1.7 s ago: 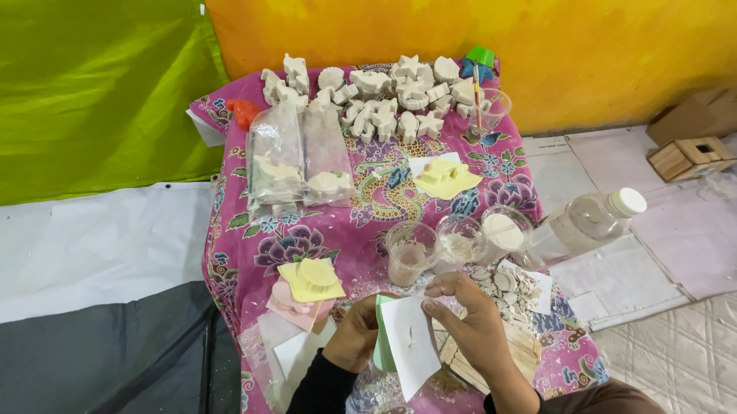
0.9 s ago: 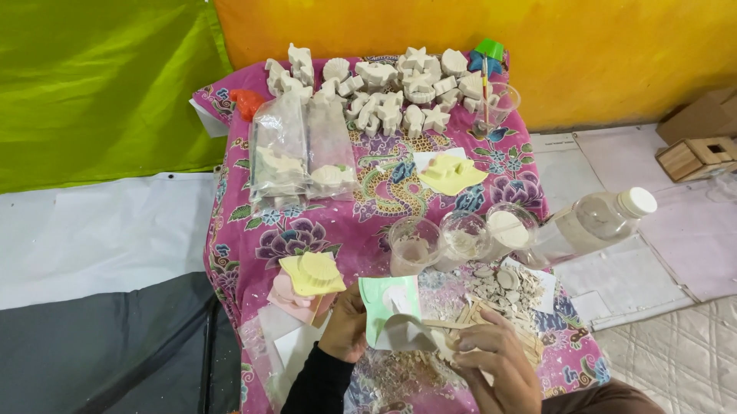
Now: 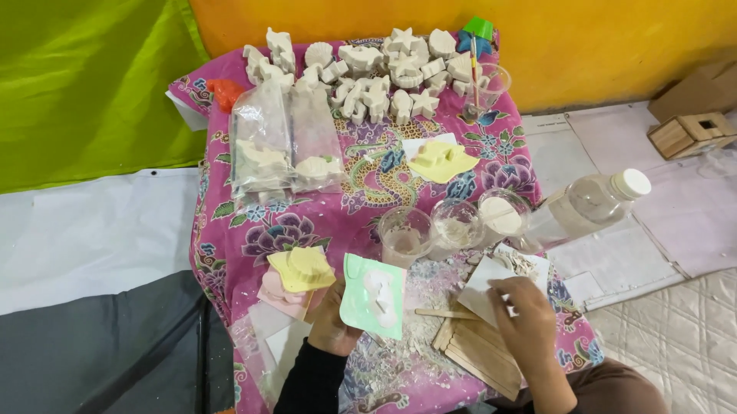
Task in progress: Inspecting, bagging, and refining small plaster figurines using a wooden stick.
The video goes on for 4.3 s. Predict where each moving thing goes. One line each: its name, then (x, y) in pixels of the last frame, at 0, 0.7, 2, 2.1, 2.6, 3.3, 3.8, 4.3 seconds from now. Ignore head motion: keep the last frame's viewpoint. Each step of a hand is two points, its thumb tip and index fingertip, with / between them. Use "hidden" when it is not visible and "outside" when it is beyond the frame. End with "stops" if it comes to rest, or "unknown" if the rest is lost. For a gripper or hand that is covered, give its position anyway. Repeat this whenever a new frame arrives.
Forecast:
green mold with plaster: (374, 296) (386, 304) (393, 303) (393, 305) (396, 305) (429, 294) (431, 299) (434, 302)
wooden craft stick: (444, 313) (477, 322) (412, 300) (416, 290) (414, 298) (446, 291) (448, 295) (454, 291)
left hand: (362, 298)/(362, 282) (371, 310)/(378, 276) (389, 309)/(391, 276) (390, 311)/(393, 276) (393, 311)/(395, 281) (426, 298)/(431, 275) stops
right hand: (490, 295)/(490, 285) (482, 327)/(472, 323) (430, 320)/(416, 299) (432, 315)/(419, 294) (438, 320)/(420, 299) (466, 310)/(453, 291) (465, 316)/(454, 295) (470, 319)/(459, 295)

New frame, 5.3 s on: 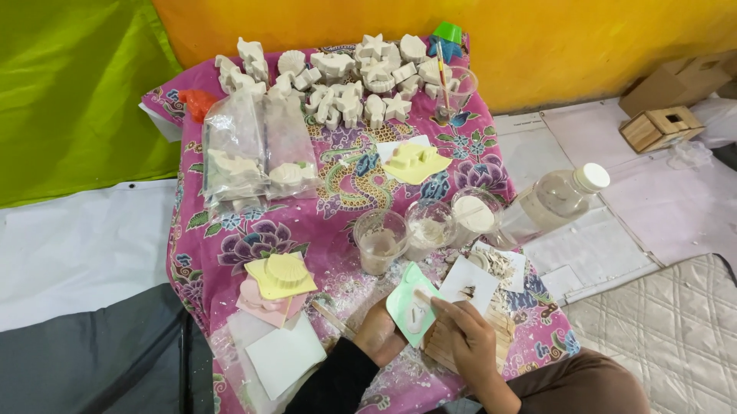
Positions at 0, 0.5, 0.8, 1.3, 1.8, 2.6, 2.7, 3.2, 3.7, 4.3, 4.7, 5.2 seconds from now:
wooden craft stick: (427, 299) (426, 307) (427, 307) (417, 321) (436, 298) (429, 308) (439, 301) (430, 304) (435, 293) stops
right hand: (445, 323)/(432, 301) (442, 332)/(433, 309) (445, 334)/(433, 309) (447, 332)/(425, 318) (456, 314)/(441, 299) (448, 324)/(437, 306) (451, 323)/(441, 302) (448, 323)/(439, 302) (448, 315)/(438, 294) stops

